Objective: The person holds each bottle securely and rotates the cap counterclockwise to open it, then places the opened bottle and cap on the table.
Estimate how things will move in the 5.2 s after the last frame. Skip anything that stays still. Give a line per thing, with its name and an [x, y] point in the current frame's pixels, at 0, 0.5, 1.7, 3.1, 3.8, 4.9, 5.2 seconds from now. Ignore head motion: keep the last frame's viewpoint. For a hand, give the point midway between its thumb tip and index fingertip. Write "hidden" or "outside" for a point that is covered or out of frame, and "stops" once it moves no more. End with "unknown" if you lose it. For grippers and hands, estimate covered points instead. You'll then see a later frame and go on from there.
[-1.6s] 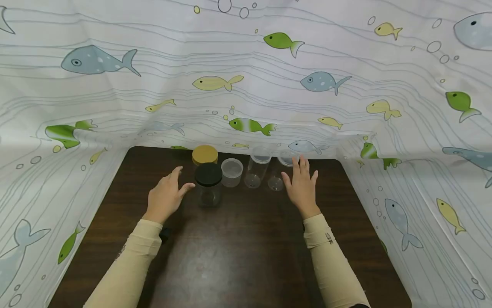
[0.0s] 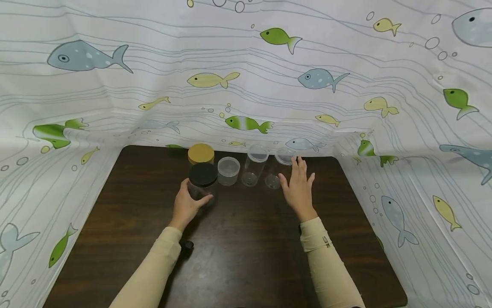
wide clear plastic jar: [203, 190] [201, 191] [214, 200] [214, 205] [215, 207] [213, 216] [216, 208]
black lid with white lining: [203, 175] [203, 173] [219, 181] [222, 188] [224, 190] [221, 195] [228, 191]
left hand: [196, 187] [193, 188] [207, 197] [208, 203] [211, 206] [212, 210] [211, 211]
right hand: [284, 165] [275, 167] [229, 176] [216, 193] [220, 191] [217, 195] [222, 192]

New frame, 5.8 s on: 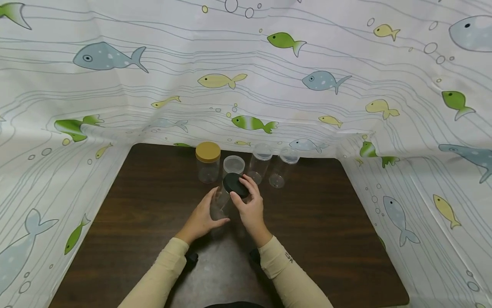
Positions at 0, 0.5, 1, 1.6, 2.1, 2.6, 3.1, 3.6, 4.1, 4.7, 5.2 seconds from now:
wide clear plastic jar: [223, 204] [221, 205] [219, 213] [220, 208] [219, 210] [219, 217] [219, 213] [218, 215] stops
black lid with white lining: [236, 186] [235, 186] [235, 187] [234, 186] [232, 188] [232, 191] [231, 189] [232, 192] [234, 197] [230, 192] [233, 195]
right hand: [231, 186] [230, 187] [230, 188] [229, 188] [228, 190] [228, 193] [234, 187] [228, 191] stops

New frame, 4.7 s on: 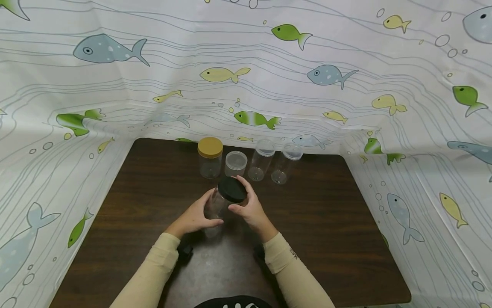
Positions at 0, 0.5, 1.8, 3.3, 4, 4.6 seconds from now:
wide clear plastic jar: [220, 210] [221, 214] [221, 203] [221, 211] [221, 213] [219, 227]
black lid with white lining: [232, 189] [235, 192] [234, 188] [230, 189] [234, 192] [231, 201]
left hand: [216, 205] [218, 209] [217, 202] [215, 205] [218, 209] [218, 218]
right hand: [230, 189] [231, 191] [233, 186] [237, 188] [230, 190] [230, 202]

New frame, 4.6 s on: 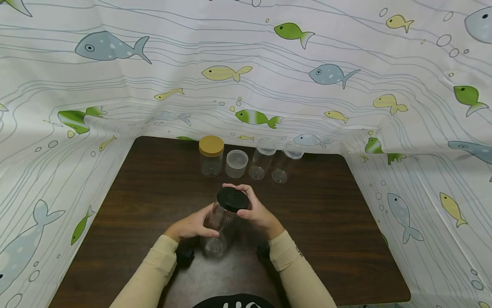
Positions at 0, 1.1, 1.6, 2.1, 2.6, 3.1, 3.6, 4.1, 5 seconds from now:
wide clear plastic jar: [221, 225] [223, 208] [222, 213] [221, 221] [216, 212] [206, 200] [206, 200] [207, 197] [209, 195]
black lid with white lining: [233, 199] [236, 189] [235, 192] [235, 196] [252, 187] [258, 189] [265, 198] [265, 207] [265, 210]
left hand: [219, 217] [219, 204] [219, 209] [220, 215] [212, 209] [202, 200] stops
right hand: [232, 200] [231, 187] [230, 191] [231, 195] [246, 183] [257, 186] [262, 195] [260, 211] [261, 206]

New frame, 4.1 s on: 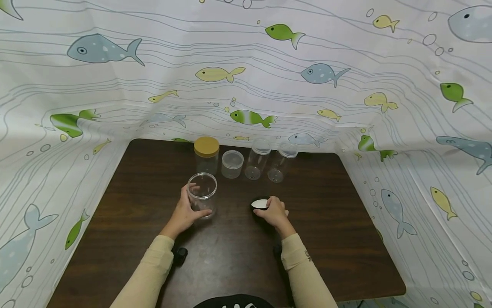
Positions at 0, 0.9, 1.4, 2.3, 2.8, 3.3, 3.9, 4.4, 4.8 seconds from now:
tall clear jar with translucent lid: [281, 163] [281, 163] [281, 163] [284, 164] [286, 167] [256, 181] [227, 199] [223, 204] [220, 208]
left hand: [197, 199] [198, 199] [191, 200] [183, 202] [175, 198] [180, 184] [206, 196] [211, 198] [213, 203]
right hand: [256, 210] [258, 205] [280, 179] [280, 167] [283, 172] [254, 187] [230, 205] [226, 211] [221, 216]

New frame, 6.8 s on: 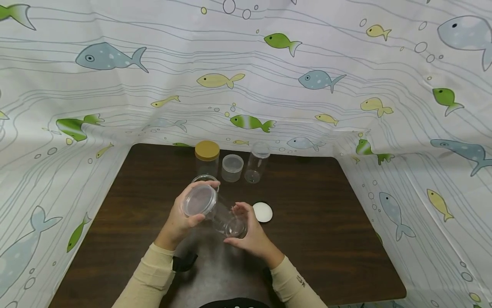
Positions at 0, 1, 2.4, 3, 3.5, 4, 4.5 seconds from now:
left hand: [204, 200] [201, 200] [195, 193] [208, 204] [208, 203] [208, 204] [211, 207]

